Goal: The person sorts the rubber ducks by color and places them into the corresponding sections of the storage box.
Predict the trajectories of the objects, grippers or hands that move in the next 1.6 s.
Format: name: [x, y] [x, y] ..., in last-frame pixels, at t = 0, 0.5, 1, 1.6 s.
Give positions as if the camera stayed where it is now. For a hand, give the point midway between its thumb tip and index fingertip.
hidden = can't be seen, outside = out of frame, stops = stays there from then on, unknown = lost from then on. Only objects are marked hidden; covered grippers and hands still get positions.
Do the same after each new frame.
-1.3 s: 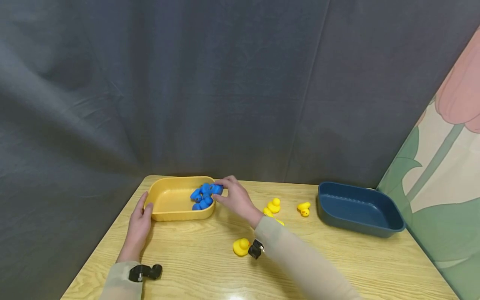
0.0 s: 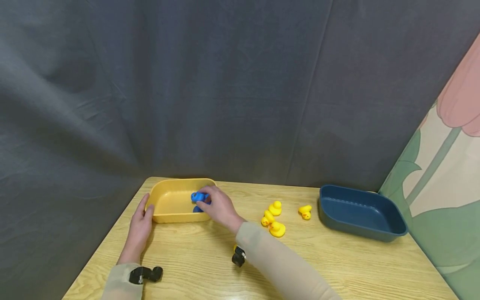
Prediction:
blue rubber duck: [199, 197] [170, 209] stops
right hand: [203, 198] [205, 196] [211, 197] [225, 198]

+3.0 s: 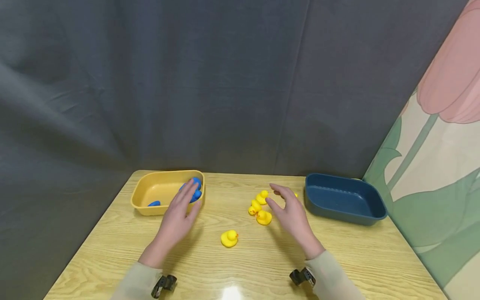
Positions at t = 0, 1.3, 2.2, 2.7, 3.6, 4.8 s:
dark blue plastic tray: [345, 199] [345, 199] [344, 198] [337, 192] [314, 187] [301, 184]
yellow rubber duck: [229, 239] [229, 239] [230, 238] [230, 239] [230, 235] [255, 188]
left hand: [204, 193] [241, 235] [238, 238] [238, 241] [238, 235] [262, 188]
right hand: [273, 193] [356, 201] [379, 204] [372, 198] [346, 192] [333, 189]

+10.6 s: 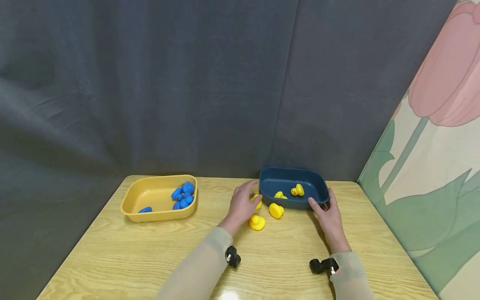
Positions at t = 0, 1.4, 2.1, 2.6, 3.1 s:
yellow rubber duck: [258, 203] [255, 201] [254, 202] [253, 199] [256, 191]
left hand: [265, 188] [262, 200] [262, 200] [260, 198] [263, 191]

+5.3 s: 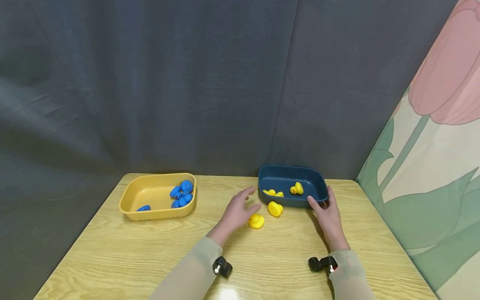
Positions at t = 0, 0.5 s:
left hand: [263, 196] [263, 206]

